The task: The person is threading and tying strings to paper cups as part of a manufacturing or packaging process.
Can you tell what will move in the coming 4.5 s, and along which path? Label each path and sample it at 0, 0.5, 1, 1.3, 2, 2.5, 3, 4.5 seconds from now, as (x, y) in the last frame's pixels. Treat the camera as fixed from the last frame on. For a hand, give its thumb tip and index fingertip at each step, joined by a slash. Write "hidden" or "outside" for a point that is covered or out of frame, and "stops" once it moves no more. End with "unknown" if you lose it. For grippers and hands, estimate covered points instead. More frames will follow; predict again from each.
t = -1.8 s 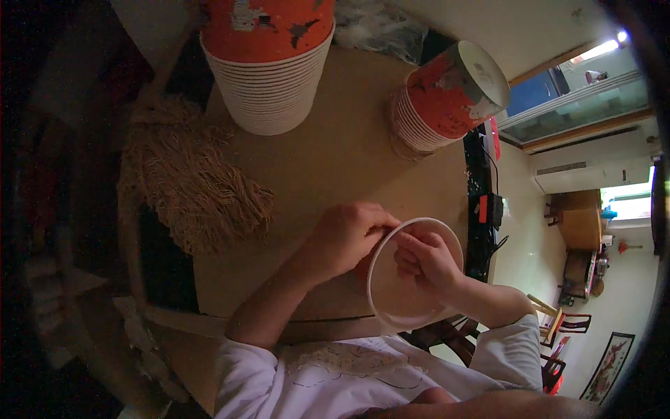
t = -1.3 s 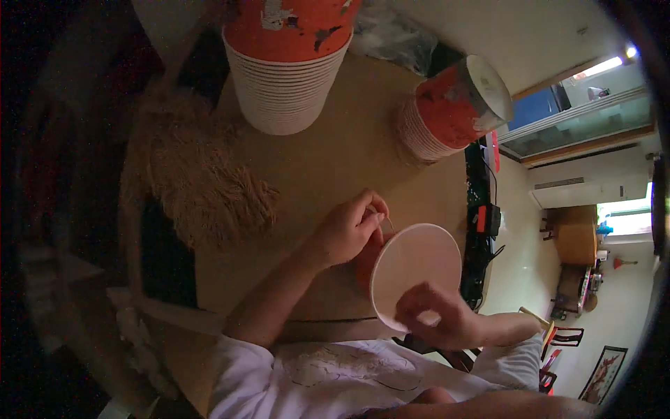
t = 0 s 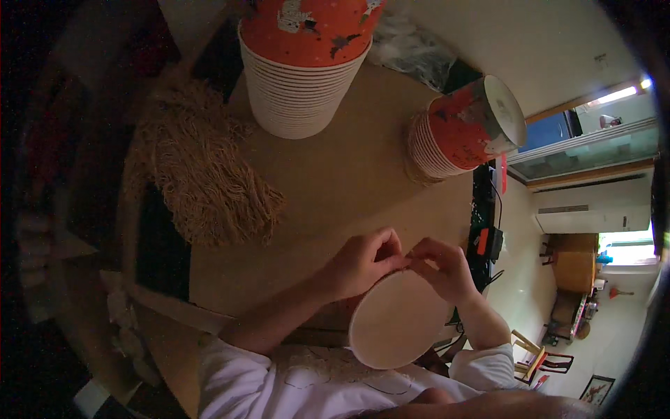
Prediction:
orange paper cup with white interior: (398, 316) (387, 322) (387, 324) (390, 325) (394, 324) (396, 320) stops
left hand: (405, 263)/(395, 256) (408, 270)/(400, 270) (401, 273)/(396, 270) (400, 274)/(394, 270) (402, 274)/(393, 269) (388, 279)/(384, 272) (394, 270)/(397, 262) (404, 254)/(403, 260)
right hand: (410, 264)/(410, 261) (411, 263)/(414, 260) (414, 270)/(412, 259) (420, 268)/(421, 264) (421, 256)/(422, 257) (417, 256)/(416, 253) (401, 251)/(400, 247) (416, 274)/(414, 261)

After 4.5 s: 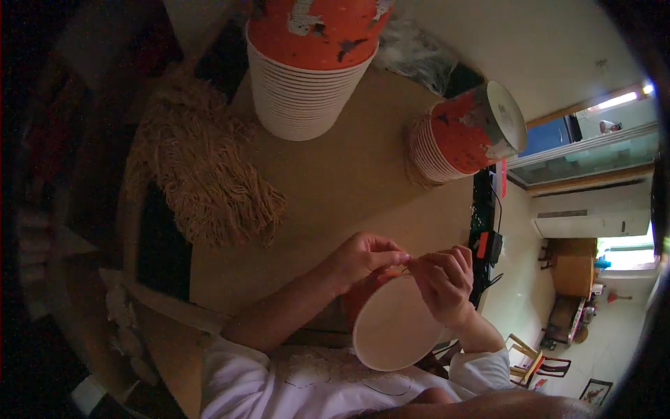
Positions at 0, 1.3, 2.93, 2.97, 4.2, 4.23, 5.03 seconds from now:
left hand: (406, 256)/(405, 262) (399, 258)/(398, 251) (392, 249)/(390, 245) (393, 249)/(390, 245) (396, 242)/(398, 240) stops
right hand: (417, 275)/(416, 262) (412, 257)/(413, 254) (403, 260)/(405, 257) (403, 260)/(405, 257) (407, 250)/(402, 251) stops

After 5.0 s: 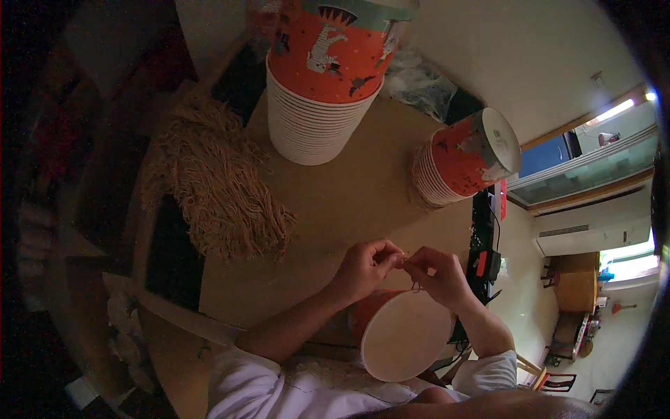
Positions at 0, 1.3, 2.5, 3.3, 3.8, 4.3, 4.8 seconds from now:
left hand: (398, 256)/(399, 256) (402, 269)/(402, 259) (402, 257)/(401, 249) (404, 245)/(405, 243) (400, 257)/(401, 255) stops
right hand: (406, 270)/(407, 266) (412, 268)/(409, 268) (411, 263)/(410, 265) (416, 252)/(420, 246) (412, 257)/(418, 254) (409, 259)/(414, 253) (411, 266)/(415, 263)

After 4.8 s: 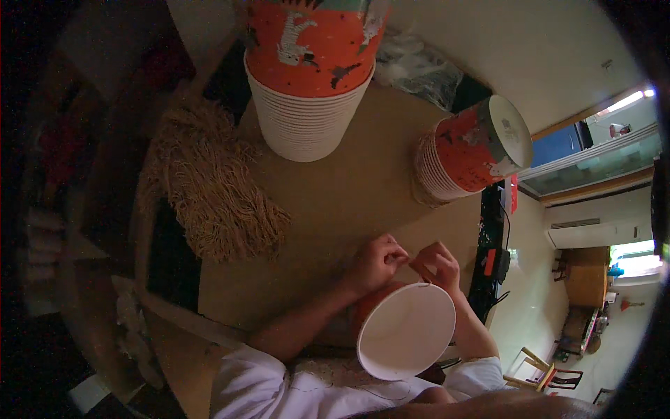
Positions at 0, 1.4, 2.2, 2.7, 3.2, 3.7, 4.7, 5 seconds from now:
orange paper cup with white interior: (405, 329) (391, 345) (390, 348) (392, 348) (393, 341) (387, 309) (371, 334) (371, 329)
piece of tan twine: (414, 265) (409, 295) (408, 294) (409, 293) (412, 280) (400, 292) (374, 319) (427, 323)
left hand: (406, 259)/(404, 256) (407, 291)/(405, 287) (401, 282)/(399, 279) (402, 283)/(398, 281) (401, 267)/(404, 262) (359, 264)/(360, 261) (395, 374)/(401, 371) (395, 387)/(403, 383)
right hand: (413, 266)/(417, 263) (412, 299)/(415, 291) (419, 309)/(420, 304) (418, 304)/(422, 300) (427, 306)/(426, 299) (427, 333)/(424, 328) (405, 344)/(397, 350) (448, 298)/(441, 303)

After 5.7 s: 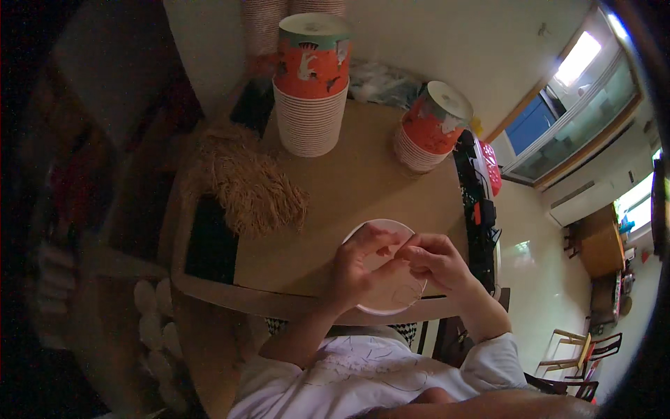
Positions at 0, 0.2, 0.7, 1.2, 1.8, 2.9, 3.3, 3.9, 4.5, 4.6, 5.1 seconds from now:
orange paper cup with white interior: (382, 267) (382, 267) (382, 267) (382, 267) (382, 267) (383, 270) (397, 264) stops
piece of tan twine: (403, 278) (404, 276) (402, 278) (400, 279) (399, 279) (367, 252) (366, 247) (376, 250) (370, 242) (375, 242) (377, 239)
left hand: (402, 264)/(403, 245) (398, 264)/(399, 252) (389, 251)/(385, 252) (375, 246)/(369, 245) (380, 247)/(376, 246) (341, 237)/(351, 229) (348, 244)/(361, 234) (369, 257)/(371, 249) (361, 239)/(357, 240) (366, 239)/(361, 241) (375, 236)/(366, 243)
right hand: (411, 246)/(404, 255) (408, 250)/(400, 263) (399, 256)/(396, 261) (395, 246)/(392, 253) (390, 250)/(390, 247) (364, 242)/(359, 244) (367, 238)/(362, 242) (379, 253)/(376, 257) (379, 252)/(379, 244) (376, 255)/(375, 249) (379, 248)/(377, 248)

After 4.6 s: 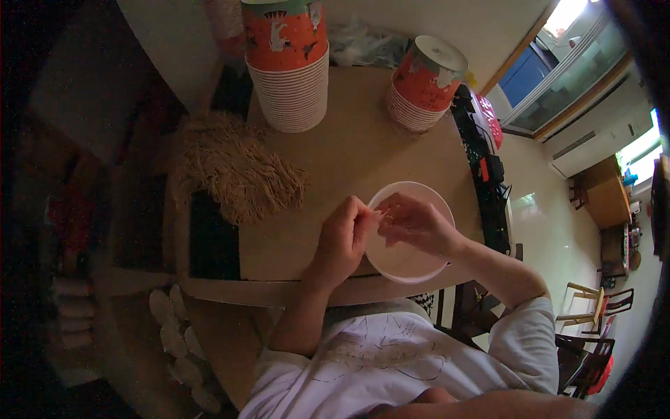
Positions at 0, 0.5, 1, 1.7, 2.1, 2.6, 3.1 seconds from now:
left hand: (371, 213)/(366, 216) (380, 209)/(372, 217) (374, 208)/(369, 215) (359, 209)/(359, 203) (356, 217)/(362, 205) (359, 220)/(364, 209) (363, 216)/(365, 211)
right hand: (385, 229)/(383, 222) (387, 220)/(385, 220) (386, 213)/(382, 216) (379, 213)/(379, 215) stops

